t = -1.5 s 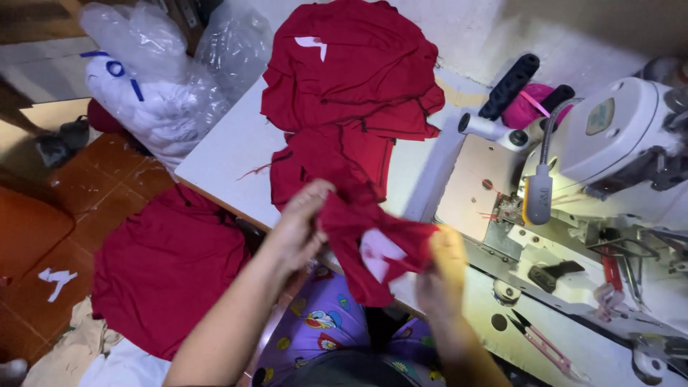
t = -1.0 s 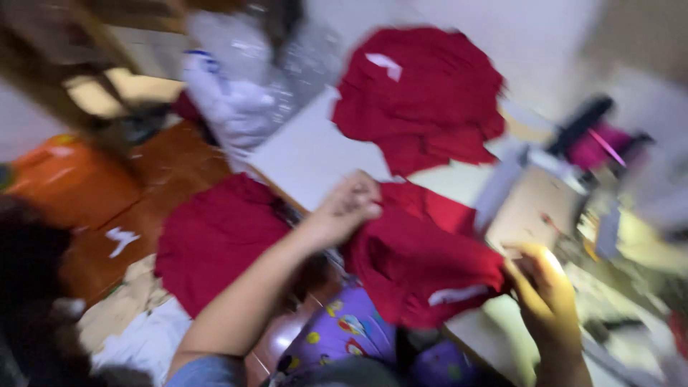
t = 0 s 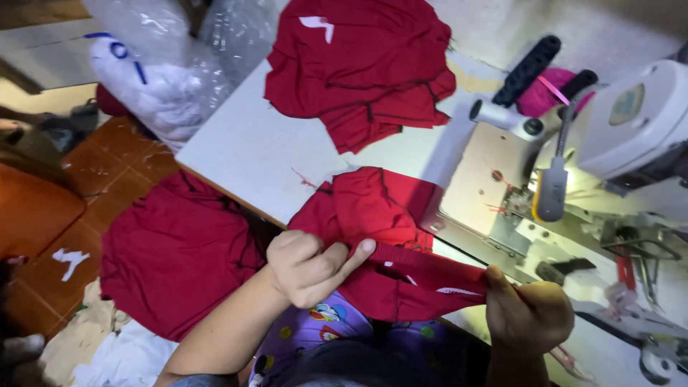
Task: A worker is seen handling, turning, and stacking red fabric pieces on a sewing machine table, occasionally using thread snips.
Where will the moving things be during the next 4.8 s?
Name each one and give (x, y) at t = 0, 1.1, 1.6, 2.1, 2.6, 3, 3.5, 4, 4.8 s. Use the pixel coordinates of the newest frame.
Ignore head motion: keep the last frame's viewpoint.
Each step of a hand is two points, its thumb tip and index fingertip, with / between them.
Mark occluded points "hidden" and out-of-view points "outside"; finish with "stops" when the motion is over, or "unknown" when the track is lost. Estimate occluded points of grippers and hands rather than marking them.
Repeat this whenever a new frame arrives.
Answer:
red shirt with white print: (382, 247) (419, 251) (424, 250) (421, 251) (410, 244) (412, 225) (418, 234) (399, 217) (428, 244)
left hand: (366, 235)/(358, 247) (512, 175)/(508, 185) (509, 177)/(507, 181) (516, 168)/(516, 171) (490, 215)/(494, 217) (392, 255)/(399, 258) (372, 252)/(376, 244) (352, 164)/(369, 163) (410, 206)/(418, 196)
right hand: (495, 264)/(508, 292) (469, 309)/(464, 292) (470, 305)/(468, 289) (468, 310)/(469, 293) (508, 275)/(501, 260) (511, 256)/(510, 242) (505, 251)/(498, 239) (492, 237)/(490, 244) (441, 367)/(431, 362)

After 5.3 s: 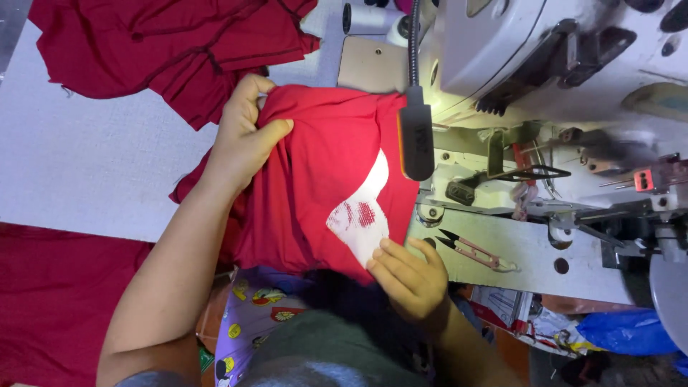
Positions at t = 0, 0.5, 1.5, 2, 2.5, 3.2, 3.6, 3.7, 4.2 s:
red shirt with white print: (312, 183) (299, 170) (293, 197) (285, 196) (298, 177) (295, 154) (296, 188) (292, 192) (275, 203)
left hand: (286, 121)/(277, 105) (337, 249)/(347, 242) (279, 170)/(292, 164) (361, 233)/(379, 209) (381, 157)/(391, 121) (388, 229)/(371, 207) (229, 134)/(221, 138) (200, 126)/(196, 131) (139, 145)/(172, 155)
right hand: (382, 277)/(370, 265) (402, 227)/(388, 221) (393, 178)/(389, 177) (383, 280)/(373, 268) (388, 297)/(369, 284) (400, 219)/(393, 215) (409, 187)/(400, 168) (409, 183)/(395, 152) (392, 173)/(379, 169)

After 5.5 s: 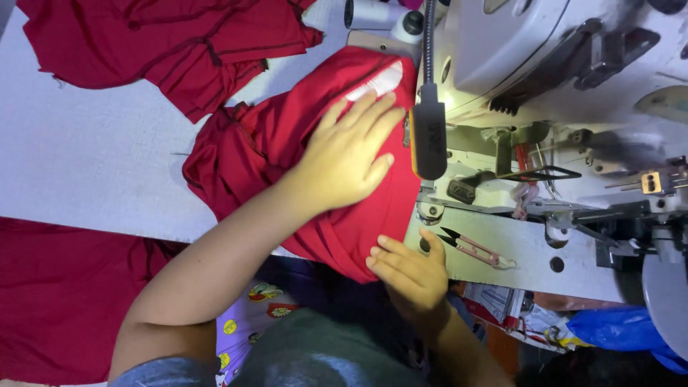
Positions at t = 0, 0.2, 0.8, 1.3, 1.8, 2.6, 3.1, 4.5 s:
red shirt with white print: (306, 161) (307, 157) (319, 155) (266, 162) (301, 249) (311, 189) (319, 161) (328, 176)
left hand: (390, 157)/(401, 109) (391, 130)/(413, 98) (287, 127)/(310, 122) (108, 84)/(109, 57) (326, 255)/(307, 180) (384, 155)/(391, 120) (334, 211)/(333, 171) (374, 132)/(377, 89)
right hand: (382, 269)/(370, 265) (390, 252)/(374, 245) (407, 211)/(394, 204) (401, 182)/(399, 179) (356, 336)/(343, 318) (372, 281)/(362, 277) (402, 226)/(380, 218) (383, 276)/(375, 273)

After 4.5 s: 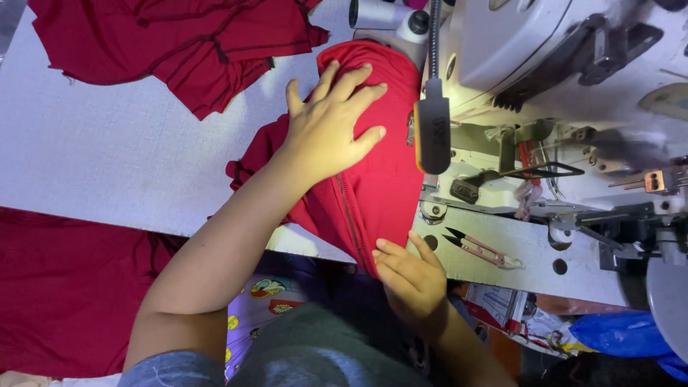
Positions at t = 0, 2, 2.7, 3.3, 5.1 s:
red shirt with white print: (333, 172) (317, 143) (297, 139) (298, 176) (170, 216)
pink thread snips: (480, 249) (480, 249) (471, 253) (405, 169) hidden
left hand: (379, 130)/(382, 88) (402, 93)/(401, 73) (328, 69)/(316, 79) (338, 183)/(341, 187) outside
right hand: (386, 272)/(378, 269) (630, 200)/(675, 200) (461, 252)/(459, 236) (394, 169)/(400, 151) (94, 171)/(101, 169)

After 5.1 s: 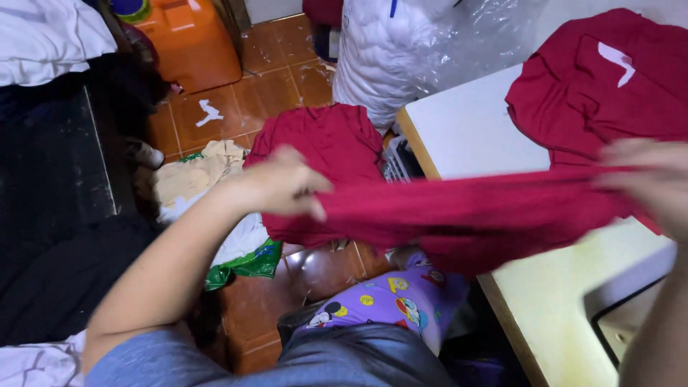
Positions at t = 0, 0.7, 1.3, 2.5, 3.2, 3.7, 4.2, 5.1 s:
red shirt with white print: (462, 215) (312, 154) (324, 167) stops
red shirt with white print: (607, 91) (607, 91) (630, 102) (589, 247) (636, 299) (641, 358) (611, 345) (654, 321)
left hand: (311, 204)/(319, 200) (255, 213)/(258, 216) (348, 193)/(355, 189) (487, 271)/(479, 241) (633, 357)/(681, 363) (593, 302)/(590, 300) (687, 373)/outside outside
right hand: (549, 184)/(541, 183) (375, 180)/(377, 188) (601, 126)/(601, 121) outside/(591, 379) (643, 386)/outside outside outside outside

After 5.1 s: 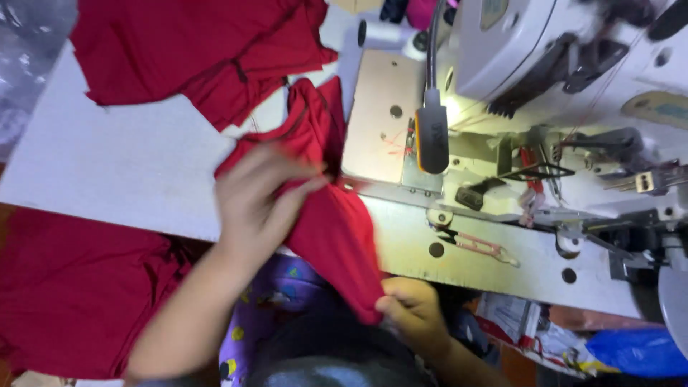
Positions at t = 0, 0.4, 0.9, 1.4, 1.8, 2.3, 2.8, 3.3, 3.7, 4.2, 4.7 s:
red shirt with white print: (317, 199) (347, 200) (349, 184) (348, 184) (349, 175) (349, 160) (281, 172) (307, 214) (347, 220) (349, 183) (348, 162)
left hand: (321, 179)/(320, 178) (414, 110)/(414, 110) (416, 99)/(414, 104) (415, 89)/(421, 91) (406, 70)/(424, 57) (314, 233)/(300, 230) (173, 109)/(183, 77) (165, 251)/(210, 271) (334, 187)/(330, 166) (320, 137)/(318, 120) (342, 249)/(351, 218)
right hand: (380, 296)/(383, 308) (396, 270)/(392, 255) (396, 256)/(394, 241) (393, 264)/(390, 248) (406, 233)/(404, 220) (438, 200)/(426, 189) (423, 176)/(414, 170) (397, 215)/(388, 212) (371, 341)/(363, 334) (398, 274)/(387, 266) (417, 224)/(401, 215)

